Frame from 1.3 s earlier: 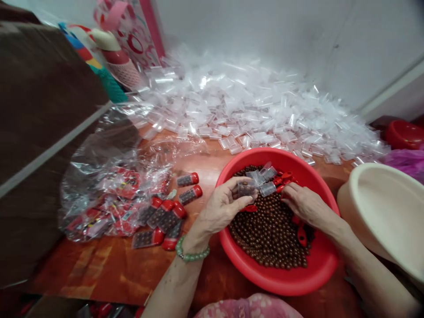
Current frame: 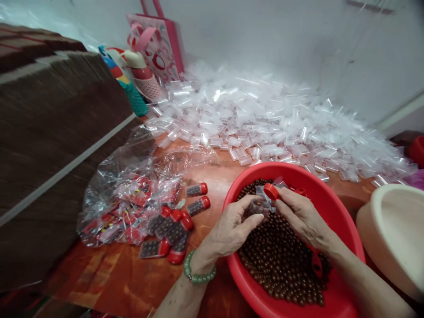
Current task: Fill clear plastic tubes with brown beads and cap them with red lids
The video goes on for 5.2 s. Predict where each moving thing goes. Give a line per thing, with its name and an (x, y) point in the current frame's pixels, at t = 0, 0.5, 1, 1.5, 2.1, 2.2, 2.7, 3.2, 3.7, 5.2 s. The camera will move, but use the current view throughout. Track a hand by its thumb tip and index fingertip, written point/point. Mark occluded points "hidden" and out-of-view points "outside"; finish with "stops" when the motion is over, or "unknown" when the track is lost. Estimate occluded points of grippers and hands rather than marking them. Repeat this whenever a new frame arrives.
clear plastic tube: (259, 208) (257, 212) (251, 211) (248, 211) (252, 209) (253, 209) (255, 209) (255, 209) hidden (268, 208)
red lid: (271, 191) (262, 201) (258, 205) (265, 208) (261, 203) (261, 203) (261, 203) (260, 204) (266, 206) (271, 193)
left hand: (264, 216)/(270, 202) (264, 213)/(269, 205) (261, 209)/(264, 210) (262, 208)/(265, 205) (259, 206)/(261, 192) (259, 206)/(260, 191) (259, 206)/(261, 190) (259, 207)/(260, 190) (249, 194)/(249, 180) (263, 210)/(266, 190)
right hand: (275, 201)/(263, 193) (276, 210)/(263, 188) (278, 218)/(257, 195) (279, 213)/(275, 197) (250, 223)/(258, 189) (251, 221)/(258, 189) (250, 219)/(257, 190) (250, 225)/(250, 194) (263, 209)/(256, 200) (261, 212)/(261, 181)

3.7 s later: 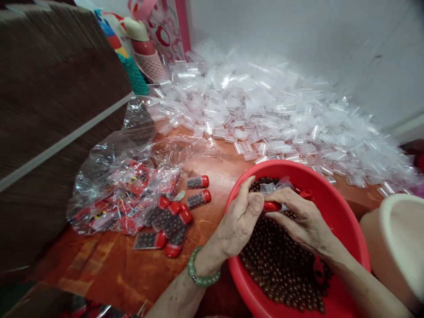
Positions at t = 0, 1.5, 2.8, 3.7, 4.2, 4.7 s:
clear plastic tube: hidden (273, 208) (190, 196) stops
red lid: (271, 206) (277, 193) (180, 192) stops
clear plastic tube: hidden hidden hidden (265, 198) (255, 228) hidden
left hand: (260, 194)/(257, 177) (271, 212)/(275, 190) (273, 230)/(278, 228) (276, 226)/(277, 232) (254, 200)/(264, 191) (274, 224)/(276, 203)
right hand: (272, 212)/(265, 201) (268, 214)/(273, 181) (225, 184)/(218, 178) (264, 193)/(263, 193) (257, 218)/(245, 210) (265, 217)/(255, 216)

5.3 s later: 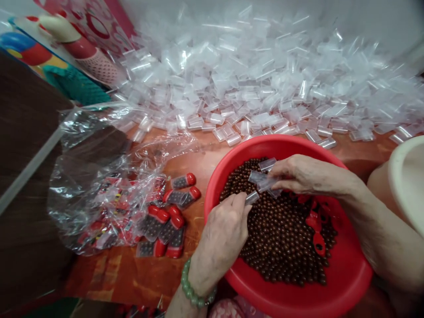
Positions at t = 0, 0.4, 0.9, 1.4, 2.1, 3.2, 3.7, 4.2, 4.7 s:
clear plastic tube: hidden (250, 211) (249, 215) (249, 219) (246, 201) (251, 205) (242, 200) (236, 201) (235, 204)
red lid: hidden hidden hidden hidden hidden hidden (281, 163) (267, 165) (265, 169)
clear plastic tube: (252, 198) (245, 177) hidden hidden hidden (246, 185) hidden hidden hidden
left hand: (246, 205)/(250, 207) (239, 185)/(242, 181) (239, 186)/(243, 172) (242, 178)/(247, 170) (259, 216)/(245, 178) (260, 215)/(262, 188) (245, 207)/(256, 186) (245, 210)/(250, 179) (210, 182)/(250, 179)
right hand: (273, 186)/(276, 191) (268, 215)/(266, 219) (256, 215)/(249, 216) (248, 227)/(234, 217) (254, 213)/(236, 201) (293, 177)/(285, 175) (283, 168)/(283, 171) (261, 175)/(255, 177) (262, 171)/(261, 176)

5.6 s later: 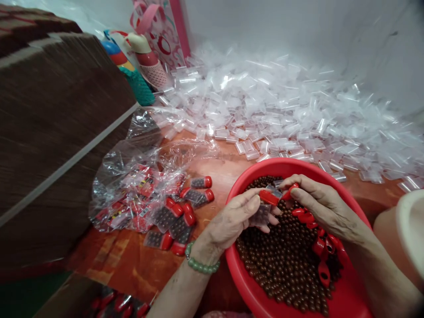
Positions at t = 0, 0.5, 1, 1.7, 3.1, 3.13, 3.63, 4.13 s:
clear plastic tube: (261, 213) (266, 217) (263, 212) (262, 212) (262, 211) (262, 211) (240, 202) (189, 193)
red lid: (270, 197) (270, 201) (269, 198) (266, 199) (259, 193) (260, 192) (241, 187) (194, 183)
left hand: (263, 198)/(277, 196) (272, 205)/(283, 201) (281, 222)/(283, 221) (273, 209)/(275, 215) (268, 202)/(276, 199) (268, 202)/(276, 198) (245, 199)/(247, 198) (183, 204)/(175, 188)
right hand: (290, 190)/(278, 189) (272, 206)/(258, 191) (269, 201)/(261, 188) (262, 222)/(255, 191) (251, 217)/(250, 185) (252, 216)/(251, 184) (251, 216)/(242, 195) (257, 269)/(252, 266)

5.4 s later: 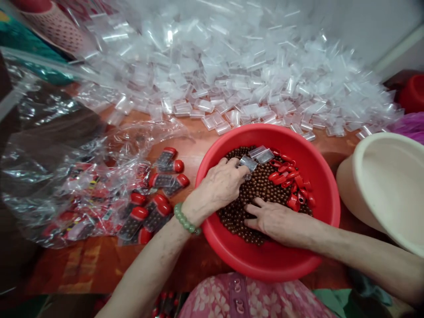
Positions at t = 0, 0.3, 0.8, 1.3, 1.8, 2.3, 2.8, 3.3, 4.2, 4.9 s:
clear plastic tube: (242, 168) (244, 181) (241, 191) (227, 179) (235, 184) (211, 165) (227, 163) (233, 170) hidden hidden
clear plastic tube: hidden hidden (248, 178) (249, 173) (255, 179) (250, 184) (243, 192) (235, 200) (234, 177) (237, 178)
left hand: (239, 177)/(247, 176) (242, 184)/(250, 181) (247, 197)/(252, 195) (243, 192)/(243, 188) (249, 194)/(246, 190) (227, 165)/(227, 158) (235, 167)/(238, 158) (232, 162)/(237, 147) (243, 184)/(241, 159) (246, 185)/(246, 167)
right hand: (258, 224)/(247, 226) (259, 197)/(250, 198) (252, 189)/(252, 173) (251, 187)/(241, 164) (250, 186)/(246, 176) (251, 192)/(245, 181) (252, 197)/(246, 196) (234, 209)/(228, 202) (242, 187)/(234, 182) (250, 180)/(234, 170)

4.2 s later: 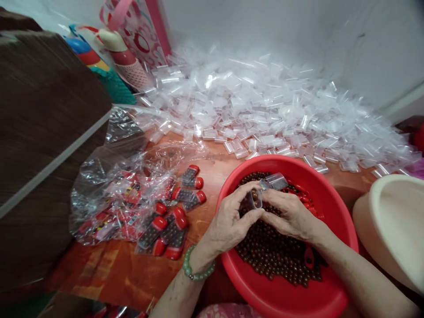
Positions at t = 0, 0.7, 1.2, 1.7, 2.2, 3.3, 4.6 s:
red lid: hidden hidden hidden hidden hidden (287, 203) (262, 199)
left hand: (264, 209)/(262, 186) (265, 211)/(266, 194) (262, 209)/(265, 196) (264, 214)/(268, 196) (264, 214)/(268, 196) (266, 209)/(263, 207) (264, 213)/(277, 204)
right hand: (261, 212)/(254, 206) (270, 206)/(257, 196) (272, 208)/(266, 214) (269, 207)/(256, 199) (268, 207)/(256, 196) (295, 213)/(290, 214) (263, 190)/(261, 191)

